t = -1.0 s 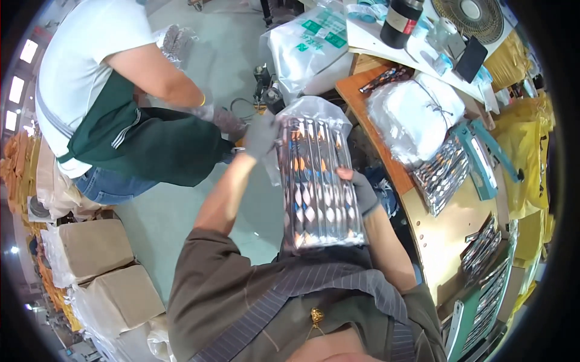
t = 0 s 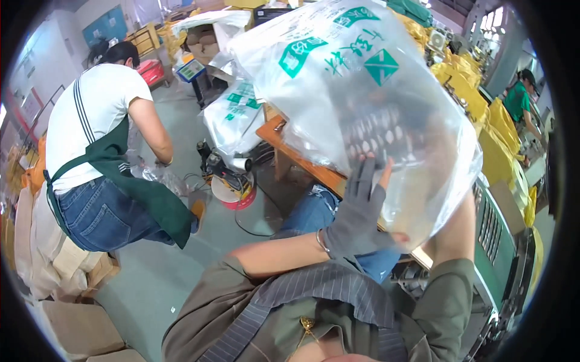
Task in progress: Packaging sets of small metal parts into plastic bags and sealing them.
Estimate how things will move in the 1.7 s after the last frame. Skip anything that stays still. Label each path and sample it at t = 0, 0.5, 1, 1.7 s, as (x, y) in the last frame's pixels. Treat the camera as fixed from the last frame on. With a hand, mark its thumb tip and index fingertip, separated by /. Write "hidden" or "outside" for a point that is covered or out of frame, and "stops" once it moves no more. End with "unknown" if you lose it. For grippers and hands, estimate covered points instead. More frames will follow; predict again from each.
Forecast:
clear pack of small metal parts: (381, 134) (381, 120) hidden hidden
large clear plastic bag with green print: (362, 109) (379, 120) (423, 194) (285, 207)
left hand: (399, 221)/(389, 167) (407, 233)/(412, 195) (386, 298)/(375, 305) (303, 202)/(295, 192)
right hand: (352, 113)/(352, 108) (396, 91)/(392, 83) (392, 129)/(389, 119) (293, 184)/(287, 177)

